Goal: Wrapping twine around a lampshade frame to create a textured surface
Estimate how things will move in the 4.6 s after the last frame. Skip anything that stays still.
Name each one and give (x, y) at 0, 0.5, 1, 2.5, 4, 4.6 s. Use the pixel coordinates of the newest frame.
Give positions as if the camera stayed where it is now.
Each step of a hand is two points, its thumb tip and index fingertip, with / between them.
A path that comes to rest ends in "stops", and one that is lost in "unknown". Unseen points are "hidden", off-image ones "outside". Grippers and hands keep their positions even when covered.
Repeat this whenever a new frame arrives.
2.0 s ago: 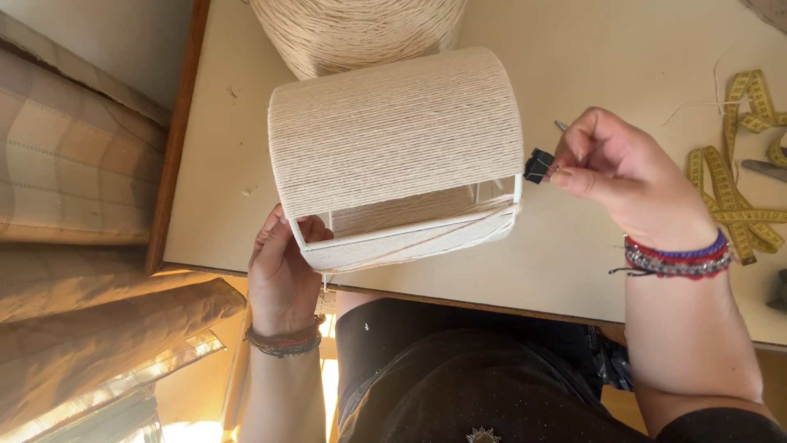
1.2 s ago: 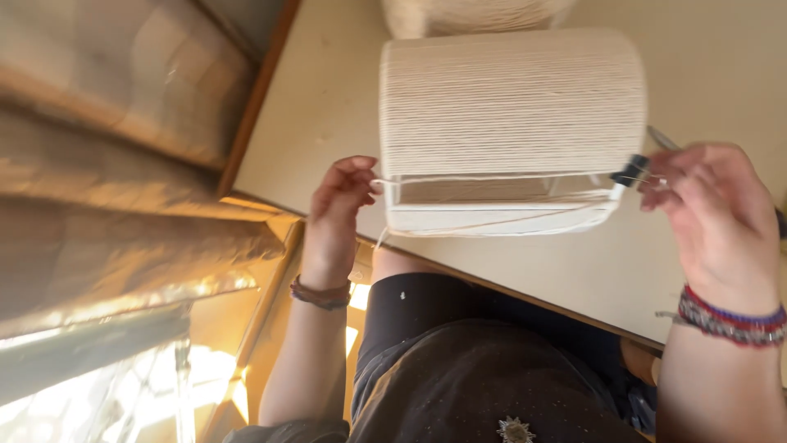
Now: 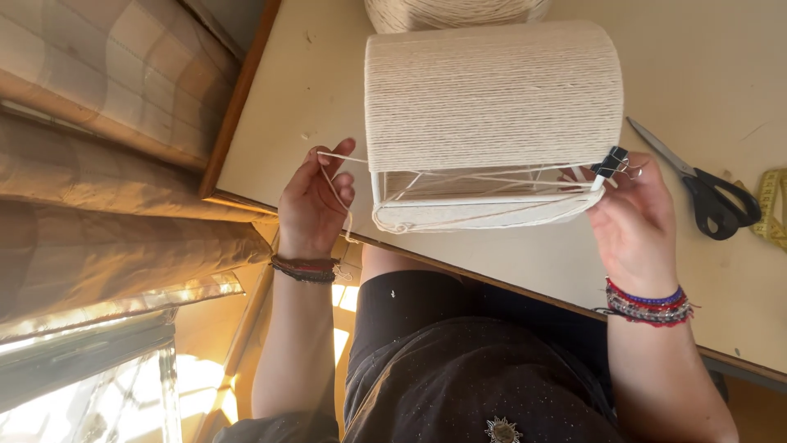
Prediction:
loose length of cream twine: (325, 156) (325, 155) (393, 226) (552, 272) (419, 224) (407, 229)
left hand: (316, 155)/(324, 165) (316, 153)/(326, 167) (362, 207)/(361, 193) (460, 267)/(463, 248) (408, 225)/(384, 228) (397, 240)/(404, 241)
right hand: (593, 199)/(609, 169) (598, 210)/(610, 191) (600, 199)/(606, 190) (631, 273)/(632, 283) (559, 203)/(590, 180) (560, 204)/(592, 176)

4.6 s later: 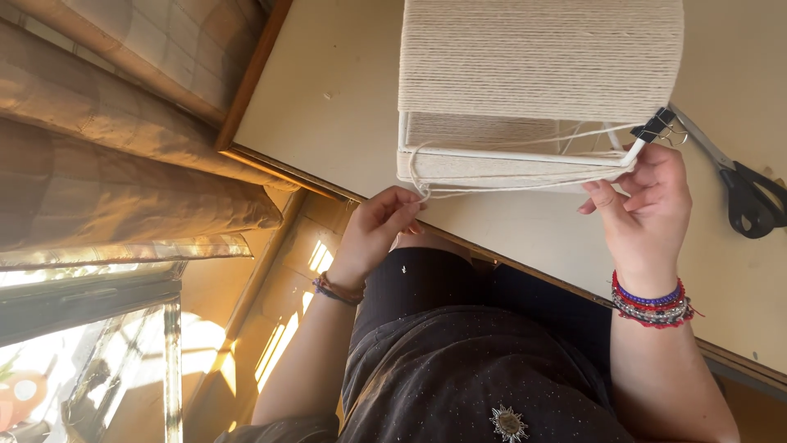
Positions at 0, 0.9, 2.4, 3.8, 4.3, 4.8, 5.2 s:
twine-wrapped lampshade frame: (537, 86) (533, 81) (550, 75) (528, 85) (522, 83) (536, 82) (526, 80)
loose length of cream twine: (425, 194) (366, 162) (620, 234) (578, 243) (578, 246) (589, 189) (598, 208)
left hand: (415, 206)/(421, 208) (339, 146)/(358, 147) (602, 200)/(630, 189) (559, 284)/(542, 297) (555, 266)/(553, 281) (597, 205)/(594, 195) (591, 219)/(594, 213)
right hand: (589, 181)/(627, 152) (593, 185)/(614, 178) (597, 294)/(583, 297) (591, 229)/(567, 214) (617, 240)/(574, 220) (553, 241)/(561, 223) (615, 226)/(569, 215)

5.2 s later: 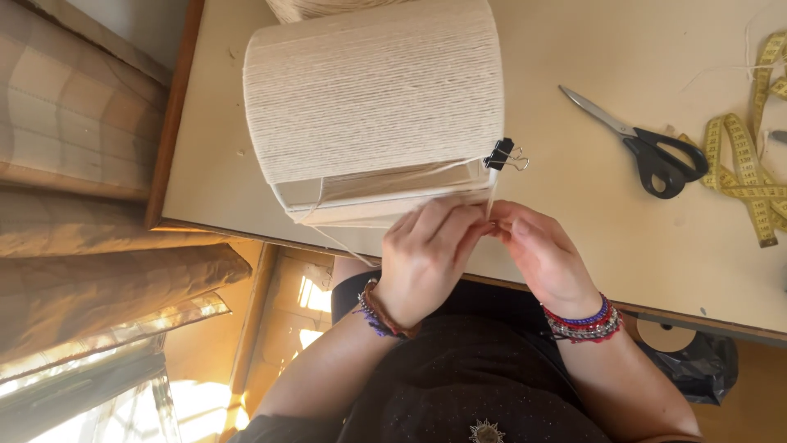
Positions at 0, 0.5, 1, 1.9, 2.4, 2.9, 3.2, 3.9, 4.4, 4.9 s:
loose length of cream twine: (489, 209) (474, 246) (503, 242) (469, 252) (488, 224) (490, 240) (470, 252) (493, 226) (480, 249) (479, 253)
left hand: (484, 221)/(482, 216) (418, 280)/(411, 282) (505, 276)/(507, 285) (475, 219)/(514, 223) (479, 248)/(510, 252) (478, 236)/(494, 254) (466, 227)/(512, 220) (464, 257)/(455, 275) (471, 241)/(496, 250) (469, 245)/(511, 232)
right hand: (508, 223)/(471, 219) (521, 204)/(507, 231) (471, 263)/(464, 261) (464, 302)/(469, 304) (469, 270)/(478, 271) (504, 235)/(470, 222) (472, 311)/(478, 315) (498, 234)/(504, 275) (477, 299)/(472, 309) (473, 315)/(478, 326)

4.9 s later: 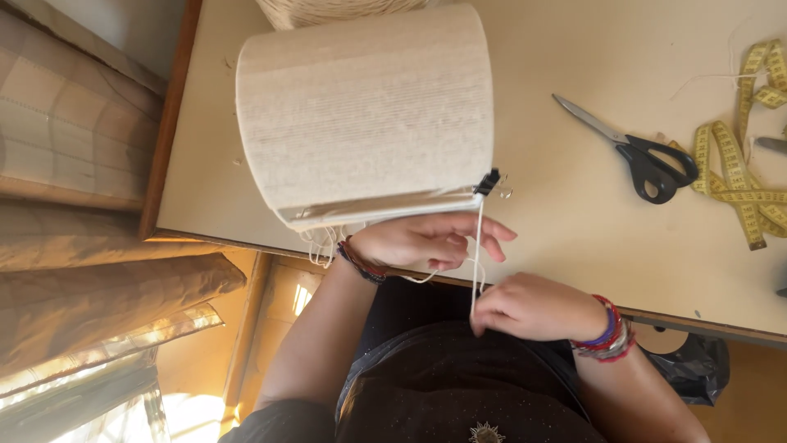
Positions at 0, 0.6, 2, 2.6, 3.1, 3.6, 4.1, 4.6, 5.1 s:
twine-wrapped lampshade frame: (366, 119) (362, 121) (399, 124) (398, 115) (405, 117) (408, 109) (419, 106) (419, 113) (413, 113)
black binder clip: (488, 182) (488, 182) (511, 169) (524, 152) (513, 182) stops
loose length of cream twine: (476, 261) (471, 270) (309, 253) (307, 236) (315, 230) (290, 242) (304, 228) (313, 239) (310, 238)
left hand: (466, 254)/(508, 241) (473, 251)/(498, 272) (277, 222)/(283, 219) (287, 198)/(290, 199) (291, 192)/(293, 199) (283, 196)/(290, 191) (312, 154)/(334, 153) (347, 126)/(360, 128) (326, 132)/(335, 137)
right hand: (471, 323)/(476, 334) (486, 256)/(482, 255) (501, 195)/(522, 177) (545, 153)/(537, 175) (527, 180)/(545, 157) (524, 159)/(512, 175) (521, 157)/(496, 157) (518, 164)/(481, 116) (559, 153)/(494, 146)

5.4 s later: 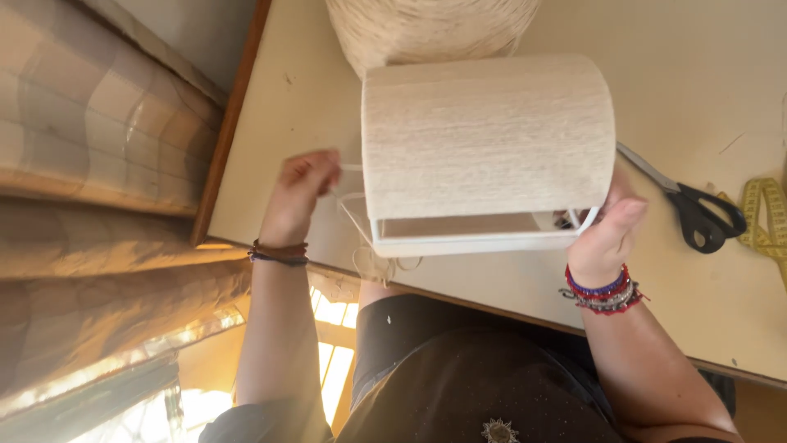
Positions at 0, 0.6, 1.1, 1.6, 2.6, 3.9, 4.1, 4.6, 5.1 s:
twine-wrapped lampshade frame: (488, 155) (507, 174) (524, 197) (524, 192) (533, 200) stops
loose length of cream twine: (354, 215) (416, 275) (643, 236) (620, 299) (574, 258) (603, 269) (587, 277) (587, 280) (582, 281)
left hand: (336, 157)/(327, 187) (388, 241)/(363, 251) (590, 255)/(634, 254) (584, 241)/(608, 235) (596, 291)/(610, 238) (596, 296)/(611, 235) (592, 295)/(608, 234) stops
right hand: (641, 205)/(595, 147) (650, 182)/(623, 214) (684, 252)/(661, 259) (671, 333)/(651, 331) (603, 239)/(594, 237) (594, 292)/(609, 250) (586, 284)/(590, 285) (585, 287)/(583, 249) (585, 314)/(582, 300)

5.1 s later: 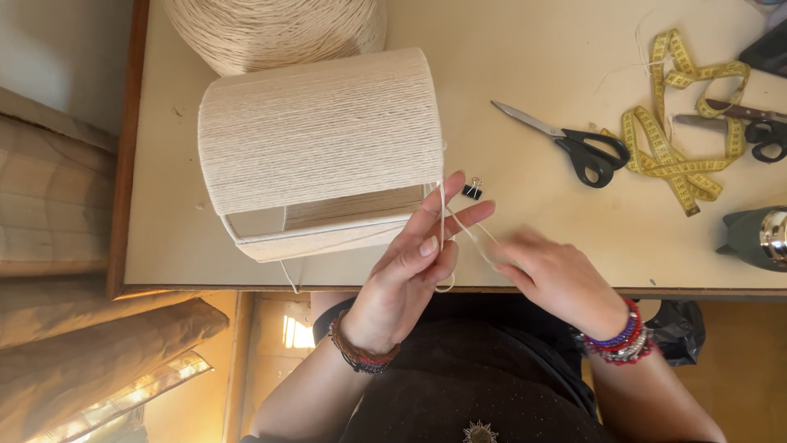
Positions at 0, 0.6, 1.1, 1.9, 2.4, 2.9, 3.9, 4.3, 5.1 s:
loose length of cream twine: (471, 236) (481, 249) (481, 253) (469, 256) (478, 255) (478, 253) (480, 253) (475, 252) (487, 250)
left hand: (437, 241)/(459, 180) (437, 246)/(464, 180) (441, 252)/(468, 185) (441, 243)/(467, 176) (445, 249)/(469, 179) (445, 249)/(470, 181) (449, 252)/(475, 180) (445, 250)/(470, 180) (458, 256)/(479, 184)
right hand: (499, 269)/(496, 257) (514, 248)/(524, 260) (502, 248)/(513, 255) (472, 240)/(466, 238) (477, 246)/(468, 231) (475, 250)/(475, 226) (478, 246)/(471, 234) (465, 237)/(459, 230) (504, 242)/(506, 229)

